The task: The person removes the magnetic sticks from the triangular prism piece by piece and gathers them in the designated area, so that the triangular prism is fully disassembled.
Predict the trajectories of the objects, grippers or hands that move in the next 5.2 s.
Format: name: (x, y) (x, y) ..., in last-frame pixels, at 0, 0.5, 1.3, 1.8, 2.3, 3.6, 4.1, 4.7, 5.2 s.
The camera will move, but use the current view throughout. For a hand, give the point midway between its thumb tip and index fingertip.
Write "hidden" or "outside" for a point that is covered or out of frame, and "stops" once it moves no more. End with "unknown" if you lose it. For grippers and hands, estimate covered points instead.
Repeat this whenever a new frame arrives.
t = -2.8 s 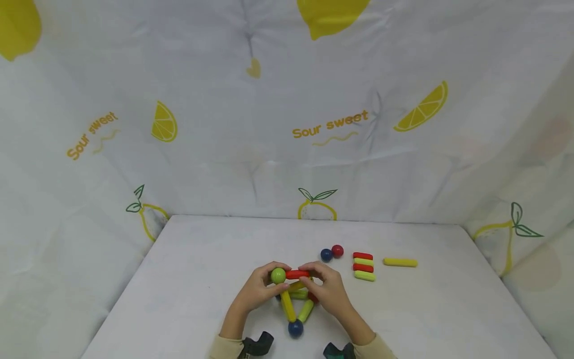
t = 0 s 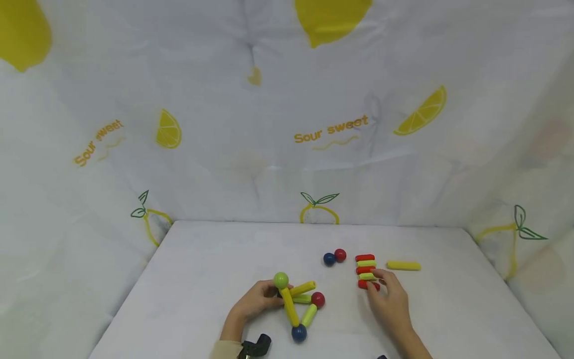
long yellow magnetic stick: (302, 289) (302, 289) (328, 275) (401, 269) stops
right hand: (375, 279) (314, 287) (346, 274) (423, 270) (427, 271) (322, 294) (320, 302) stops

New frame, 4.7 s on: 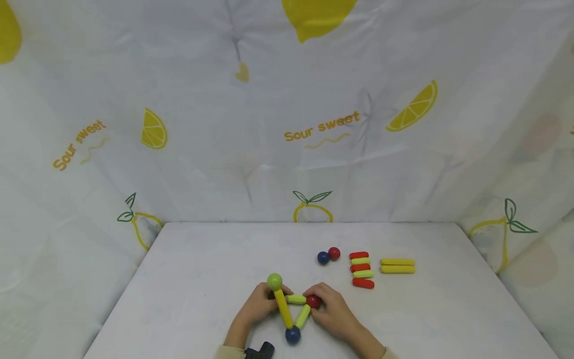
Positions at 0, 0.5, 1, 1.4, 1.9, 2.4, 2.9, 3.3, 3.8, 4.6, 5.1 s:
red magnetic ball: (312, 301) (314, 299) (317, 293) (331, 273) (327, 266) (313, 265) stops
right hand: (313, 304) (313, 302) (317, 293) (334, 273) (335, 267) (334, 268) (293, 276) (279, 279) (280, 278) (284, 273) (289, 271)

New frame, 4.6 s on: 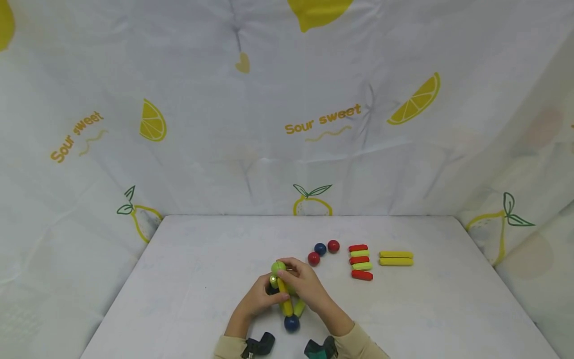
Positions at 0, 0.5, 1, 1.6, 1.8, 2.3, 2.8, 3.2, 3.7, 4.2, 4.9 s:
green magnetic ball: (279, 269) (282, 266) (311, 266) (327, 262) stops
short lime magnetic stick: (274, 281) (273, 283) (273, 284) (274, 284) (273, 283) (274, 282) (274, 281) (275, 279) (278, 279) (286, 276) (340, 274)
right hand: (284, 266) (289, 264) (316, 265) (332, 262) (333, 262) (332, 260) (301, 272) (286, 278) (283, 280) (297, 275) (352, 276)

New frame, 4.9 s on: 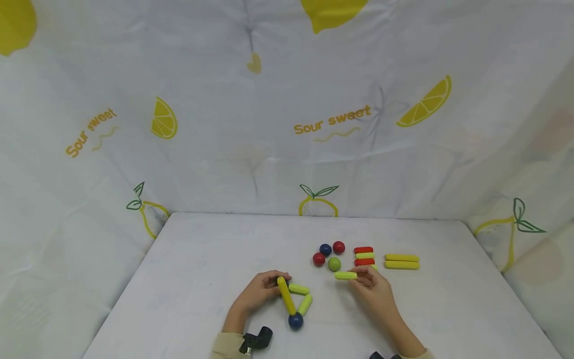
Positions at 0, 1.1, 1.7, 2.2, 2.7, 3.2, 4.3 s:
short lime magnetic stick: (345, 275) (369, 284) stops
long yellow magnetic stick: (286, 296) (286, 296) (286, 296) (286, 296) (286, 294) (291, 293) (307, 274)
right hand: (358, 277) (383, 284) (367, 280) (317, 280) (286, 283) (293, 280) (323, 267)

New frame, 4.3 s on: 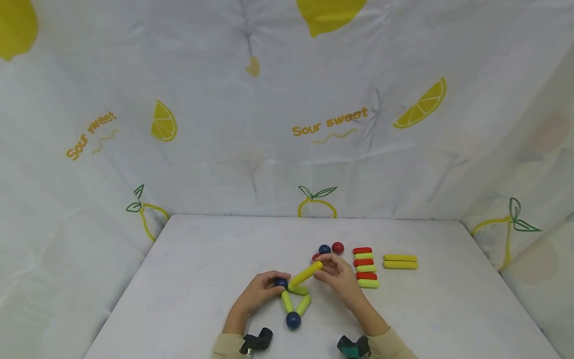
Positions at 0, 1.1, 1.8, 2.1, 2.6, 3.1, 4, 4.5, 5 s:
long yellow magnetic stick: (306, 274) (406, 267) (402, 271) stops
right hand: (322, 267) (426, 266) (427, 272) (431, 272) (401, 264) (341, 274) (304, 289) (305, 285) (308, 281)

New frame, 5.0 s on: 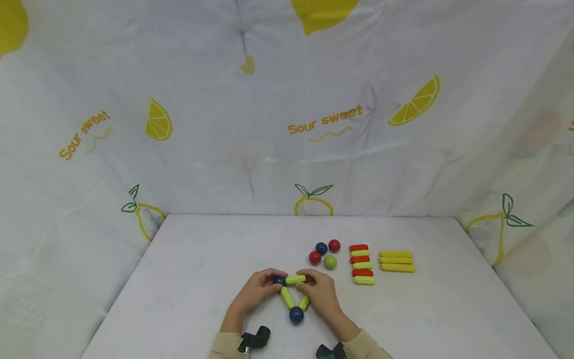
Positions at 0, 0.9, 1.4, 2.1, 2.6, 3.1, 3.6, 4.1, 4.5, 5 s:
short lime magnetic stick: (296, 279) (340, 277) (364, 288) stops
short lime magnetic stick: (304, 302) (304, 302) (304, 302) (304, 302) (304, 302) (304, 302) (304, 302) (308, 301) (309, 301) (313, 290)
right hand: (305, 279) (349, 276) (375, 289) (380, 288) (380, 284) (348, 293) (316, 296) (313, 301) (313, 300) (321, 290)

